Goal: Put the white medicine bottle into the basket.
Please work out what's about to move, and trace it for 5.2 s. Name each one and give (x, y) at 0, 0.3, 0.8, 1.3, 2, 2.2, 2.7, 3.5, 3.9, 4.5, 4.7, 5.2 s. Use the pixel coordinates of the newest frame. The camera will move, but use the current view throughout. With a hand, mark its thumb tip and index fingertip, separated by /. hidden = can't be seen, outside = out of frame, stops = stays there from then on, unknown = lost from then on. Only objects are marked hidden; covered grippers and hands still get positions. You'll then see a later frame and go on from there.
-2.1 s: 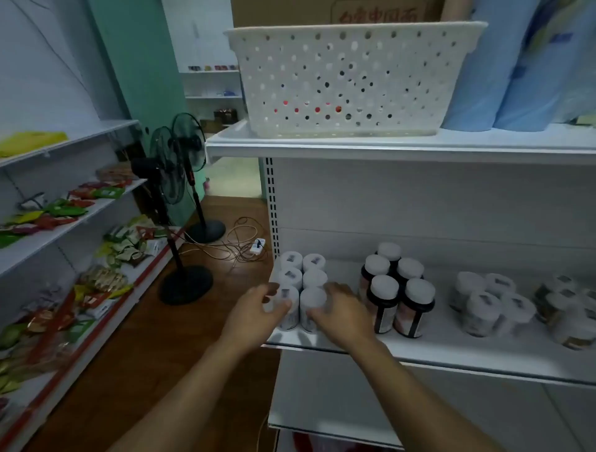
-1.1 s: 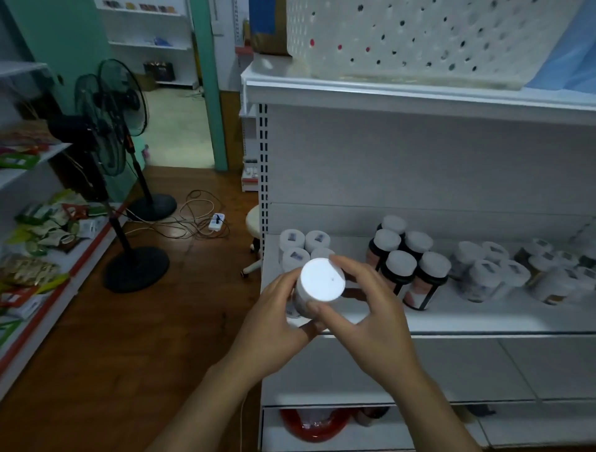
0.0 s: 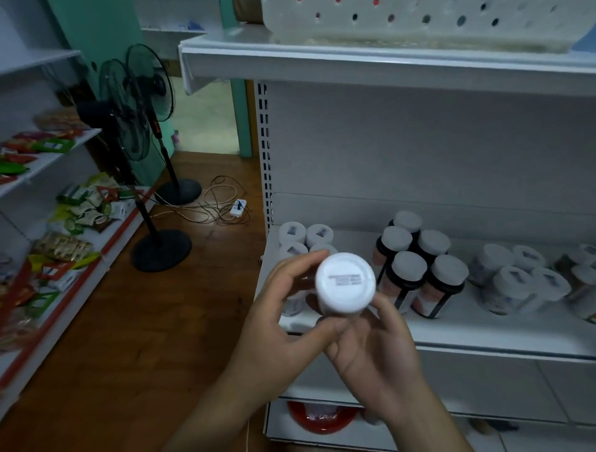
white medicine bottle with plain lid: (344, 285) (341, 284) (332, 283) (331, 286) (347, 290) (361, 292) (372, 294) (475, 426) outside hidden hidden hidden
left hand: (345, 316)/(329, 252) (348, 317)/(326, 244) (328, 294)/(311, 257) (315, 297)/(314, 264) (337, 307)/(324, 264) (358, 305)/(335, 265) (372, 324)/(342, 266) (460, 438)/(455, 401) outside unknown
right hand: (351, 282)/(317, 272) (355, 283)/(319, 272) (370, 291)/(368, 247) (358, 301)/(354, 256) (372, 286)/(371, 256) (382, 284)/(384, 259) (403, 288)/(389, 263) (540, 419)/(495, 379) outside unknown

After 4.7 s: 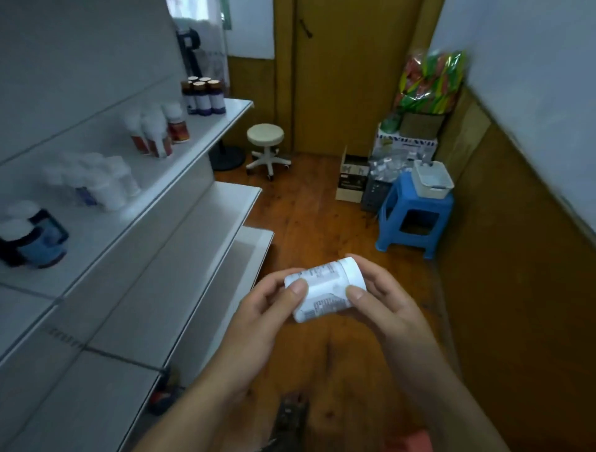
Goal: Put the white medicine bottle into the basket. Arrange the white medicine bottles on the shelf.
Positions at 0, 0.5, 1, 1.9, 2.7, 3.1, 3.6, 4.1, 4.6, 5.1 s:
white medicine bottle with plain lid: (325, 289) (416, 159) (445, 131) (434, 165) hidden hidden hidden hidden hidden hidden
left hand: (306, 280)/(310, 270) (405, 154)/(405, 149) (440, 132)/(437, 129) (426, 143)/(420, 147) (415, 138)/(409, 142) (383, 110)/(372, 114) (406, 149)/(392, 157) (295, 272)/(268, 297) unknown
right hand: (346, 290)/(347, 258) (431, 160)/(431, 157) (454, 128)/(455, 125) (432, 165)/(436, 163) (422, 156)/(422, 157) (372, 116)/(365, 117) (353, 158)/(327, 161) (221, 292)/(159, 305) unknown

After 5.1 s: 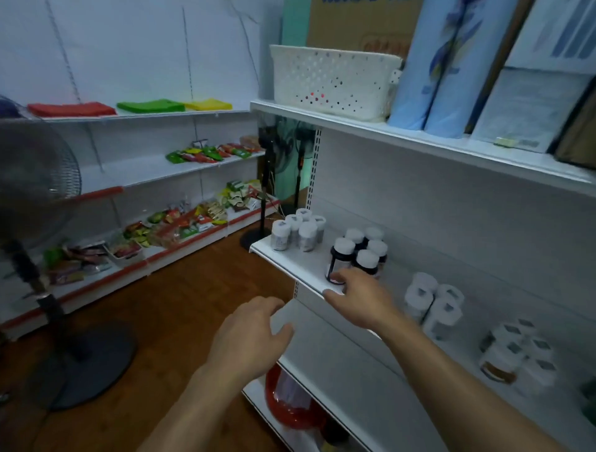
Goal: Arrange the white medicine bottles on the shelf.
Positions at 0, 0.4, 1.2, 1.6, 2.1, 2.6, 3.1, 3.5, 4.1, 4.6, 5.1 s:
white medicine bottle with lid sticker: (280, 235) (280, 235) (281, 234) (273, 230) (271, 229) (276, 224) (273, 220) (274, 217) (276, 220) (271, 216) (271, 219)
left hand: (298, 315)/(287, 290) (283, 242)/(278, 225) (273, 237)/(281, 226) (267, 237)/(271, 219) (260, 235)/(272, 215) (257, 234)/(268, 210) (255, 225)/(269, 206) (253, 207)/(270, 209) (263, 220)/(276, 192) (261, 214)/(271, 197) (259, 212)/(268, 206)
right hand: (321, 289)/(327, 273) (292, 228)/(295, 225) (270, 233)/(278, 227) (261, 226)/(276, 216) (254, 224)/(272, 208) (272, 207)/(286, 215) (273, 203)/(286, 210) (276, 212)/(286, 209) (284, 220)/(270, 213) (275, 215)/(285, 210) (276, 215)/(287, 209)

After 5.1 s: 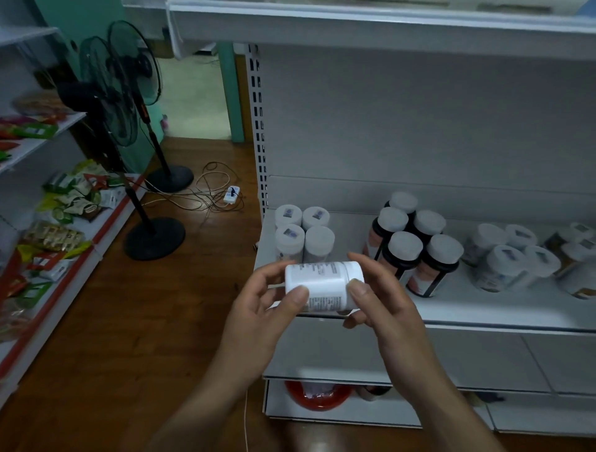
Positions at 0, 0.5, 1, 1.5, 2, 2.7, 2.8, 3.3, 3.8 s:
white medicine bottle with lid sticker: (324, 286) (259, 297) (313, 268) (371, 266) (258, 268) (236, 260) (238, 255) (270, 233) (268, 217)
white medicine bottle with lid sticker: (290, 242) (290, 242) (290, 242) (290, 242) (290, 242) (289, 241) (292, 238) (317, 271) (313, 270)
left hand: (309, 297)/(298, 263) (283, 319)/(276, 265) (312, 289)/(298, 250) (357, 300)/(331, 250) (279, 298)/(258, 266) (269, 287)/(244, 259) (269, 281)/(245, 253) (290, 257)/(278, 233) (263, 256)/(255, 237)
right hand: (354, 286)/(346, 254) (321, 290)/(319, 264) (341, 260)/(334, 247) (361, 263)/(354, 245) (295, 242)/(305, 224) (282, 236)/(293, 216) (288, 236)/(300, 213) (313, 273)/(324, 243) (308, 275)/(318, 243)

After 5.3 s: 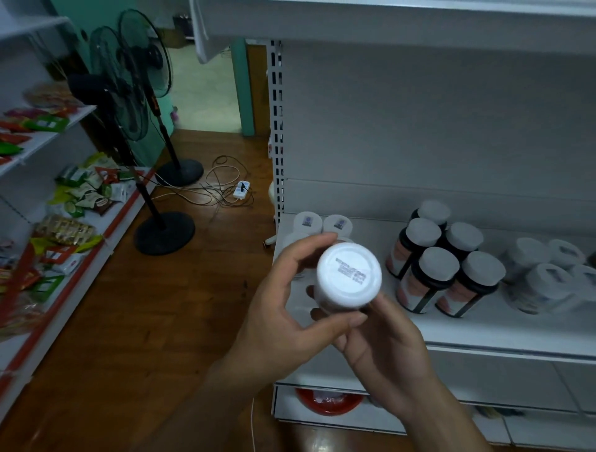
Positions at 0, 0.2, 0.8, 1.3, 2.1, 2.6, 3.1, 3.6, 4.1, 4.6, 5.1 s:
white medicine bottle with lid sticker: (346, 278) (346, 279) (331, 280) (339, 281) (340, 286) (335, 286) (335, 281) (331, 280) (328, 285) (326, 280) (291, 287)
left hand: (358, 310)/(335, 231) (358, 310)/(340, 231) (333, 299)/(310, 241) (328, 306)/(311, 248) (329, 307)/(316, 259) (318, 306)/(314, 267) (326, 308)/(311, 257) (312, 296)/(312, 264) (312, 285)/(315, 273) (309, 284)/(319, 273) (308, 306)/(288, 269)
right hand: (361, 284)/(329, 266) (360, 285)/(328, 266) (357, 300)/(349, 261) (369, 290)/(355, 259) (370, 289)/(357, 255) (363, 293)/(357, 253) (356, 281)/(353, 258) (357, 285)/(351, 249) (349, 278)/(341, 249) (344, 269)/(336, 252) (307, 251)/(309, 232)

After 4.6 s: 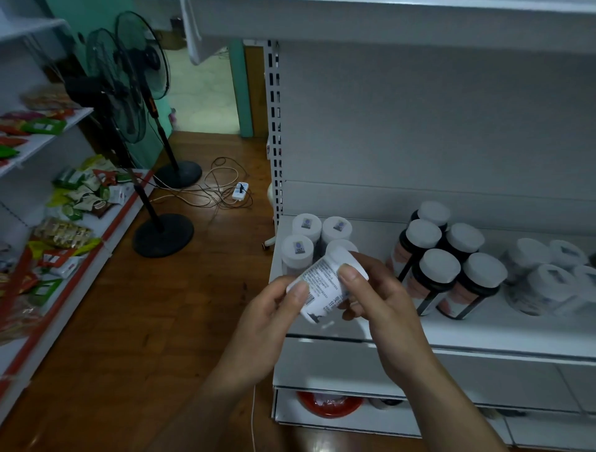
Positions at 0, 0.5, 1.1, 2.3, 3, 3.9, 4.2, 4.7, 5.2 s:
white medicine bottle with lid sticker: (326, 284) (291, 291) (294, 285) (298, 252) stops
white medicine bottle with lid sticker: (306, 227) (306, 227) (308, 229) (342, 260) (320, 298) (377, 310) (378, 316) (374, 310) (347, 300)
left hand: (308, 288)/(318, 277) (308, 310)/(287, 273) (309, 304)/(289, 277) (319, 269)/(307, 237) (330, 319)/(322, 261) (397, 347)/(377, 257) (402, 351)/(388, 267) (372, 319)/(351, 271) (338, 311)/(334, 278)
right hand: (344, 273)/(336, 255) (306, 254)/(309, 235) (305, 237)/(300, 212) (345, 271)/(354, 230) (316, 319)/(330, 253) (384, 300)/(340, 283) (394, 304)/(358, 290) (404, 327)/(384, 283) (385, 315)/(373, 272)

